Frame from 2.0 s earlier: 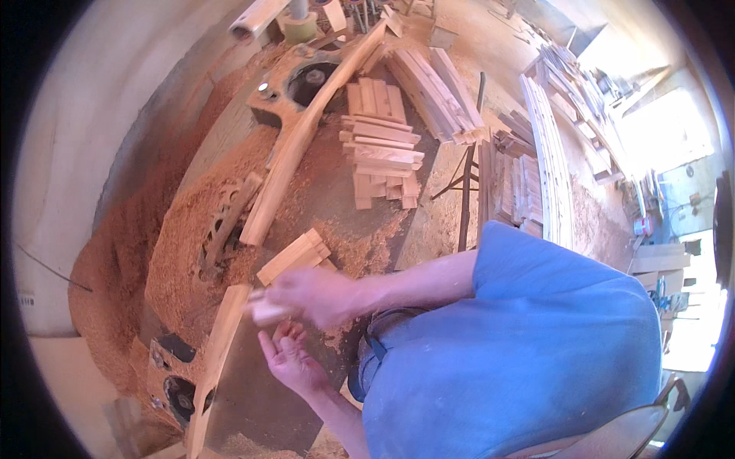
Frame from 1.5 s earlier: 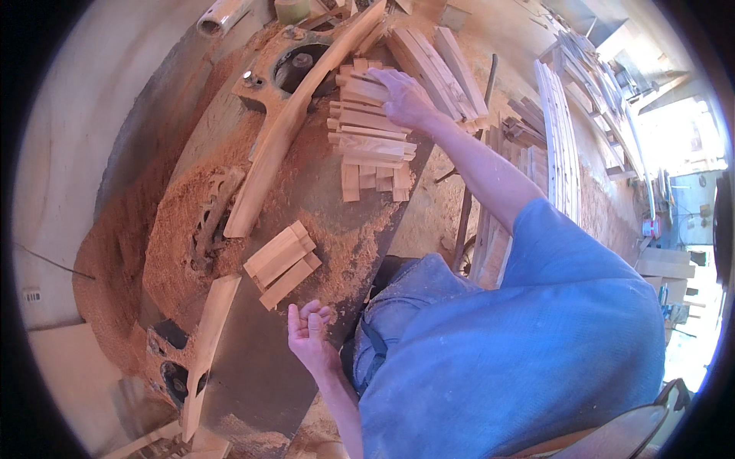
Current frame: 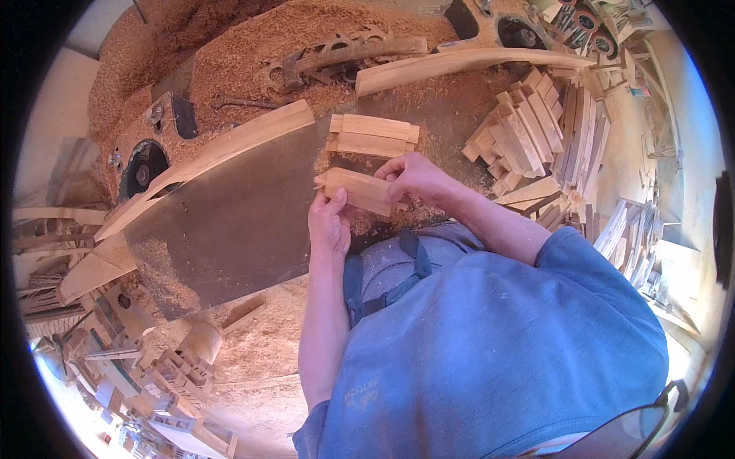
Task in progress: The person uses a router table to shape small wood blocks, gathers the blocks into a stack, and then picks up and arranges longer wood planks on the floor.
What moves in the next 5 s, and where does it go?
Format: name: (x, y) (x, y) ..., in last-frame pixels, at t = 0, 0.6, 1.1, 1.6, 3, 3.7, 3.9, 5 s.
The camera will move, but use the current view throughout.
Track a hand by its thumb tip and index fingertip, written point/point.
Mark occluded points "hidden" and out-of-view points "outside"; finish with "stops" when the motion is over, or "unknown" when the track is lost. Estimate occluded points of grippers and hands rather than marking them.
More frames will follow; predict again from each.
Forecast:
short wood block with tenons and a knot: (358, 190) (422, 162) (493, 163) (512, 159) (610, 144) hidden hidden hidden
short wood block with tenons: (370, 145) (370, 145) (370, 145) (370, 145) (370, 145) (368, 145) (363, 148) (295, 184)
left hand: (339, 188)/(335, 174) (332, 187)/(320, 149) (341, 167)/(346, 133) (391, 139)/(365, 102) (378, 201)/(361, 180) (385, 206)/(362, 191) (369, 207)/(349, 194) (264, 205)/(257, 191)
right hand: (392, 196)/(379, 180) (402, 198)/(390, 161) (433, 181)/(419, 152) (446, 167)/(412, 172) (587, 157)/(602, 147) (398, 174)/(402, 143) (391, 175)/(396, 149) (331, 190)/(317, 170)

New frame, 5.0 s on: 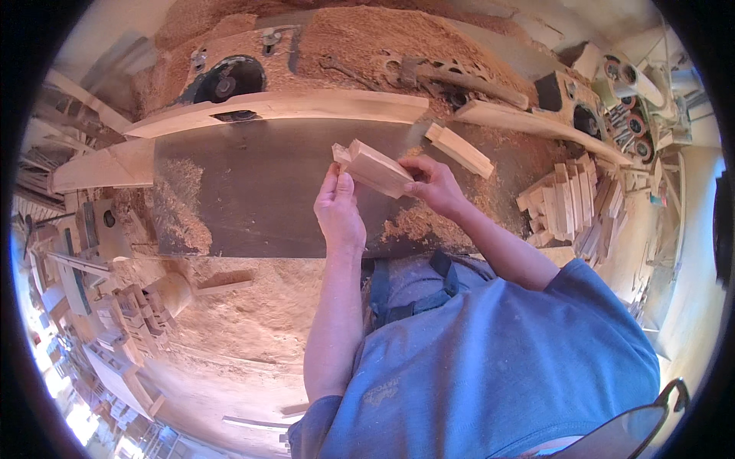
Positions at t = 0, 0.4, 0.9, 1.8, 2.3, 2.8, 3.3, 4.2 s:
short wood block with tenons: (374, 169) (322, 124) (304, 113) (267, 117) (249, 118) (235, 120) (192, 129) (324, 131)
left hand: (348, 174)/(339, 158) (343, 139)/(338, 140) (314, 122)/(318, 128) (264, 128)/(271, 134) (245, 128)/(257, 132) (235, 132)/(246, 136) (186, 138)/(195, 145) (326, 137)/(329, 138)
right hand: (406, 188)/(399, 166) (368, 137)/(362, 114) (346, 151)/(342, 130) (286, 157)/(291, 136) (260, 160)/(270, 136) (240, 155)/(251, 131) (183, 161)/(193, 147) (353, 152)/(352, 127)

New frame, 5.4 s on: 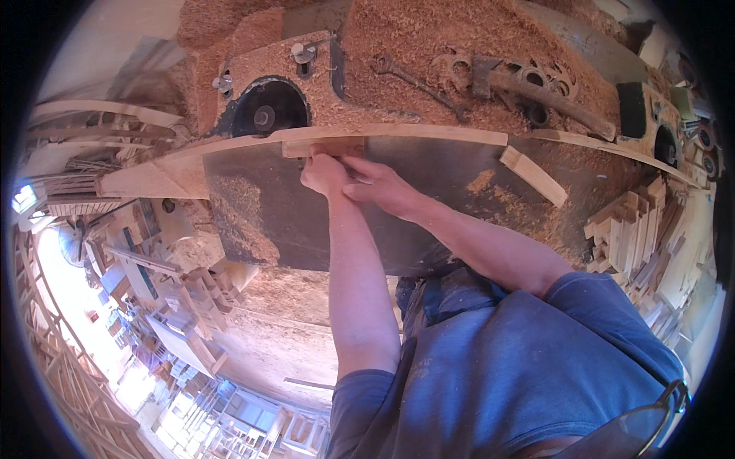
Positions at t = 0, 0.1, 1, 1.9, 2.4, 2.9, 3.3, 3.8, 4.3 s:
short wood block with tenons: (324, 147) (320, 147) (267, 151) (407, 200) (655, 230) (648, 242) (648, 242) hidden hidden
short wood block with tenons: (534, 176) (534, 176) (534, 176) (534, 176) (534, 176) (530, 171) (498, 195) (413, 173) (373, 143)
left hand: (318, 147)/(326, 138) (314, 147)/(322, 139) (259, 152)/(274, 145) (414, 220)/(394, 179) (527, 251)/(520, 213) (502, 250)/(483, 216) (496, 220)/(480, 188) (413, 173)/(411, 170) (369, 135)/(382, 142)
right hand: (345, 190)/(339, 160) (340, 191)/(335, 159) (269, 192)/(271, 162) (420, 240)/(414, 192) (644, 244)/(669, 235) (541, 198)/(549, 175) (517, 210)/(505, 191) (469, 178)/(468, 158) (422, 176)/(418, 143)

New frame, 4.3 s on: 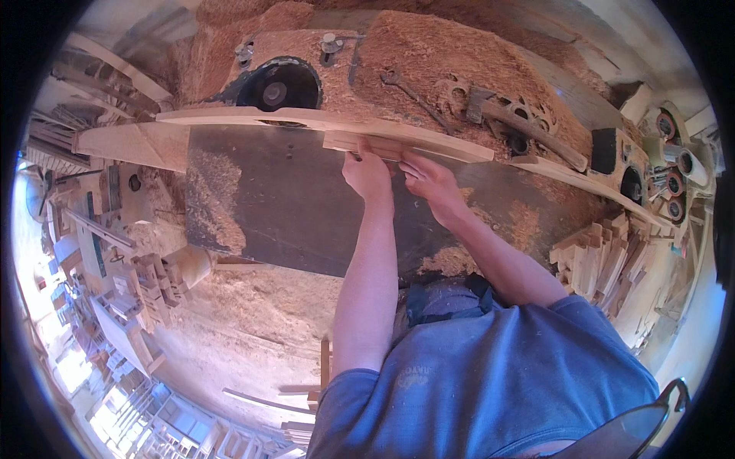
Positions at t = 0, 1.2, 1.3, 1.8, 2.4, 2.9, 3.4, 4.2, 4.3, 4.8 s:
short wood block with tenons: (365, 146) (299, 136) (292, 138) (240, 148) (244, 173) (372, 186) (377, 149) (325, 141) (320, 141) (299, 139)
left hand: (363, 138)/(372, 148) (290, 134)/(299, 138) (283, 135)/(292, 139) (235, 151)/(238, 161) (243, 178)/(241, 178) (360, 199)/(363, 177) (373, 146)/(372, 149) (318, 136)/(323, 139) (314, 139)/(318, 141) (291, 145)/(295, 146)
right hand: (407, 183)/(405, 154) (313, 178)/(311, 150) (304, 178)/(303, 150) (242, 180)/(244, 156) (266, 214)/(256, 179) (393, 198)/(392, 177) (406, 191)/(408, 161) (344, 187)/(346, 150) (339, 187)/(343, 151) (314, 184)/(315, 150)

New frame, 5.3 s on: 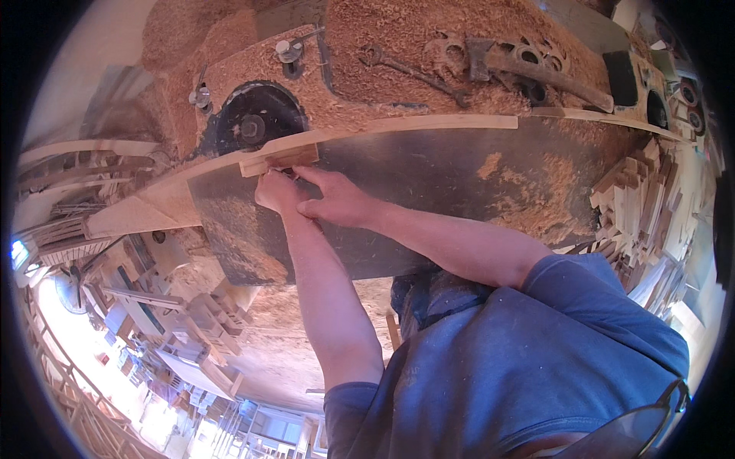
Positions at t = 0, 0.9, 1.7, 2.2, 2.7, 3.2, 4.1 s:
short wood block with tenons and a knot: hidden hidden (674, 242) (676, 241) (669, 224) (670, 236) (431, 179)
short wood block with tenons: (279, 160) (268, 218) (617, 200) (644, 206) (644, 206) (644, 206) hidden
left hand: (271, 167)/(278, 158) (263, 219)/(259, 215) (612, 215)/(606, 189) (632, 218)/(630, 188) (643, 223)/(640, 193) (665, 232)/(660, 184) (408, 194)/(413, 189)
right hand: (301, 209)/(298, 167) (304, 246)/(295, 214) (608, 223)/(630, 202) (656, 231)/(670, 229) (659, 236)/(656, 221) (648, 235)/(637, 227) (458, 191)/(452, 155)

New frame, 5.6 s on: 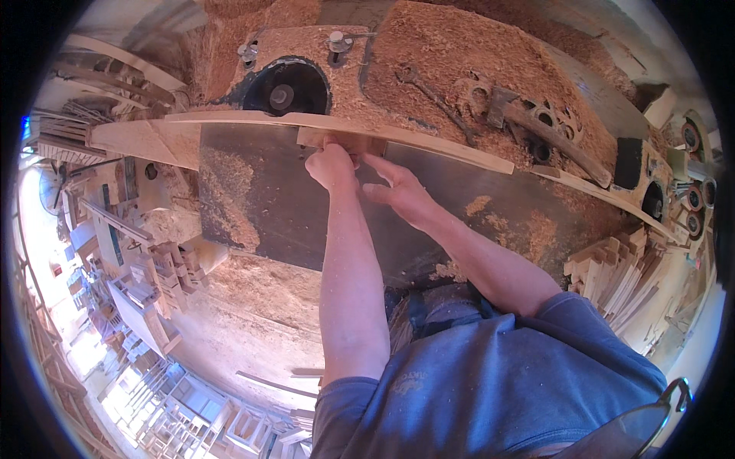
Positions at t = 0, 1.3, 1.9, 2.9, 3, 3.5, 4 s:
short wood block with tenons and a knot: (341, 141) (288, 135) (215, 163) (388, 172) (379, 170) (366, 144) (334, 144)
left hand: (331, 139)/(341, 143) (277, 140)/(284, 143) (217, 157)/(222, 159) (384, 192)/(367, 191) (379, 165)/(382, 162) (355, 148)/(365, 149) (325, 148)/(336, 143)
right hand: (364, 190)/(363, 157) (295, 181)/(296, 149) (215, 210)/(217, 190) (426, 178)/(424, 166) (415, 180)/(410, 163) (388, 190)/(391, 155) (349, 193)/(351, 157)

